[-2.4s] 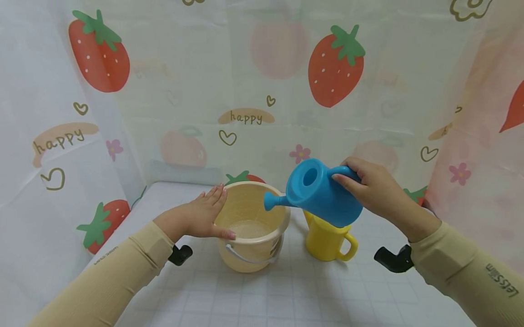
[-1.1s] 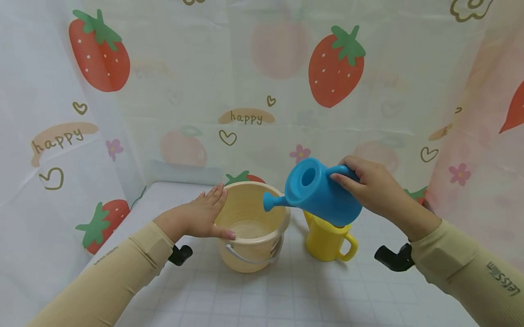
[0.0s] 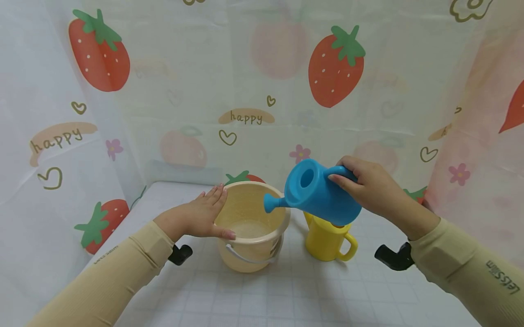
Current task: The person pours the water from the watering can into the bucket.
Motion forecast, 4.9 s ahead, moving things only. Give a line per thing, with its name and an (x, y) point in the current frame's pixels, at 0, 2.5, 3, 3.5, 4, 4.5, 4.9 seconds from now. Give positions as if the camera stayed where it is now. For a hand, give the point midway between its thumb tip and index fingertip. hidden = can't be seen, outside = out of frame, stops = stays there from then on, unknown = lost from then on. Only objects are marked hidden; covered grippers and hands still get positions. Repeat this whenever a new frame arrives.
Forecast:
blue watering can: hidden (315, 194) (315, 192) (316, 191) (311, 187) (307, 186) (306, 186)

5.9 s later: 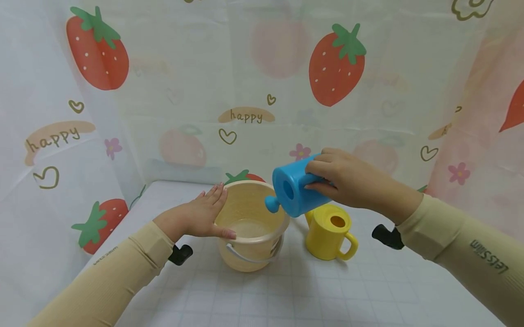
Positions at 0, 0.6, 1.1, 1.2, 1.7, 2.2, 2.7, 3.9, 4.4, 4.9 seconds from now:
blue watering can: (303, 186) (305, 185) (306, 186) (306, 186) (320, 191) (337, 203) (344, 213) (408, 237) (408, 256) (405, 262)
right hand: (304, 186) (306, 188) (308, 189) (309, 188) (323, 188) (342, 188) (361, 198) (424, 235) (422, 256) (419, 263)

